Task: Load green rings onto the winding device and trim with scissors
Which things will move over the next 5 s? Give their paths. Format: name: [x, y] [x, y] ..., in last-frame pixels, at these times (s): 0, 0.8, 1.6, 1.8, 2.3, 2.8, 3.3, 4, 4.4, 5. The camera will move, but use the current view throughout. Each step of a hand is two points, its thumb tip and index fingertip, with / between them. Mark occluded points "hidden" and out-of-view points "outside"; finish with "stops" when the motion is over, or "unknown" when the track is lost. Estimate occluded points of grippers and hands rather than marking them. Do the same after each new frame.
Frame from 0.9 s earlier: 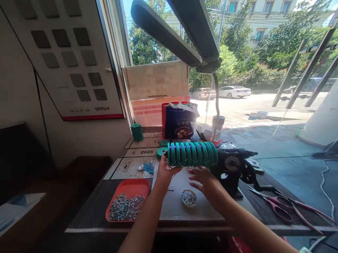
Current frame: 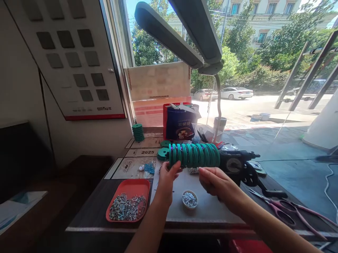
bunch of lines with dark weights: hidden hidden [178, 176] [179, 175] [177, 171] [180, 169] [182, 171] [181, 170] [176, 131] [186, 176]
left hand: [179, 160]/[176, 160] [189, 170]/[183, 162] [190, 179]/[190, 196] [191, 181]/[190, 197] [181, 174]/[179, 188] [181, 174]/[179, 187] [182, 175]/[182, 189] [183, 172]/[182, 186] [174, 119]/[172, 133] [170, 138]/[172, 141]
right hand: [197, 167]/[210, 183] [199, 157]/[210, 175] [198, 150]/[210, 166] [199, 156]/[210, 172] [200, 183]/[204, 201] [204, 174]/[201, 173] [222, 152]/[226, 171] [207, 127]/[211, 138] [197, 120]/[199, 127] [187, 132]/[189, 138]

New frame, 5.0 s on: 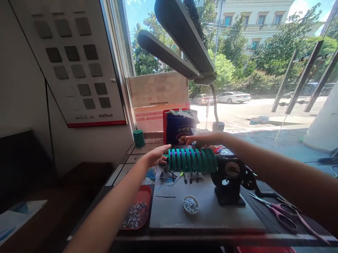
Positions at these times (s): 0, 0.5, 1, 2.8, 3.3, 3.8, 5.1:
left hand: [171, 144]/[173, 147] [170, 146]/[174, 140] [171, 140]/[170, 130] [154, 144]/[152, 133] [173, 142]/[183, 145] [191, 145]/[192, 145] [165, 165]/[180, 170]
right hand: [187, 138]/[189, 143] [198, 151]/[189, 152] [213, 161]/[197, 143] [189, 148]/[194, 149] unknown

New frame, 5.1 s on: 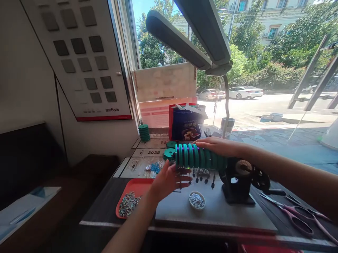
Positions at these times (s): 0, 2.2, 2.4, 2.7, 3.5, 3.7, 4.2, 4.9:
left hand: [171, 160]/[186, 165] [222, 159]/[218, 134] [222, 161]/[216, 140] [222, 159]/[216, 140] [220, 162]/[204, 139] [237, 190]/[226, 182] [230, 192]/[230, 187] [235, 212]/[237, 205]
right hand: [195, 144]/[192, 150] [200, 134]/[198, 134] [246, 134]/[242, 128] unknown

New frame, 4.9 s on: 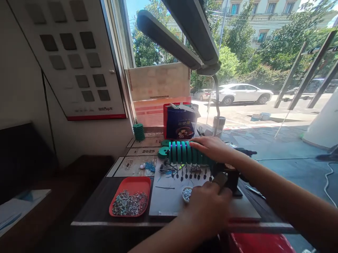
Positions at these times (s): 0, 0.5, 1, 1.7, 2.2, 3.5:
small white bowl of metal parts: [187, 194] [187, 194] [187, 194] [187, 194] [193, 196] [234, 215]
bunch of lines with dark weights: [191, 175] [191, 175] [191, 175] [191, 175] [191, 175] [198, 182]
left hand: [223, 204]/[225, 197] [178, 182]/[173, 167] [182, 186]/[181, 173] [172, 185]/[163, 166] [170, 186]/[163, 171] [200, 186]/[209, 183]
right hand: [190, 142]/[189, 143] [223, 180]/[219, 175] [205, 189]/[205, 180] [201, 202]/[205, 186] [194, 203]/[196, 184] [229, 217]/[231, 201]

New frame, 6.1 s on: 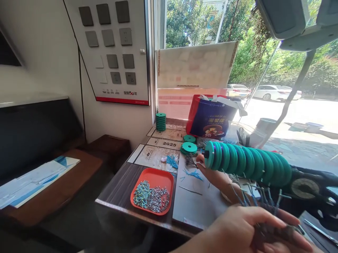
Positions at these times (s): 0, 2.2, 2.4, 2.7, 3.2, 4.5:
bunch of lines with dark weights: [264, 218] [258, 215] [257, 213] [246, 205] [241, 188] [235, 181]
left hand: [274, 228]/[289, 221] [262, 218]/[292, 244] [258, 218]/[289, 242] [252, 207]/[272, 211] [241, 188]/[254, 189] [224, 246]/[229, 244]

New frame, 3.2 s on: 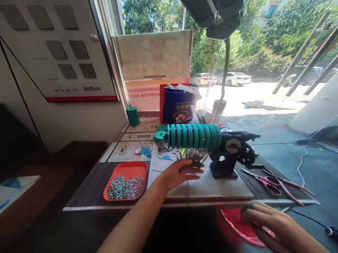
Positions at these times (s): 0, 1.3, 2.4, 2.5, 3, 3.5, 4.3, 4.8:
pink-handled scissors: [266, 183] [266, 183] [266, 183] [266, 183] [266, 183] [266, 183] [266, 180] [303, 236]
left hand: [191, 161]/[201, 159] [181, 208]/[186, 205] outside/[243, 251] [230, 247]/[229, 245] [217, 230]/[221, 239] [219, 243]/[229, 232] [204, 205]/[205, 209] [204, 197]/[207, 201]
right hand: [248, 221]/[245, 231] [223, 215]/[217, 213] [232, 242]/outside [239, 250]/outside [250, 229]/[246, 237] [239, 241]/[236, 248] [275, 181]/[276, 177] [285, 222]/[281, 215]

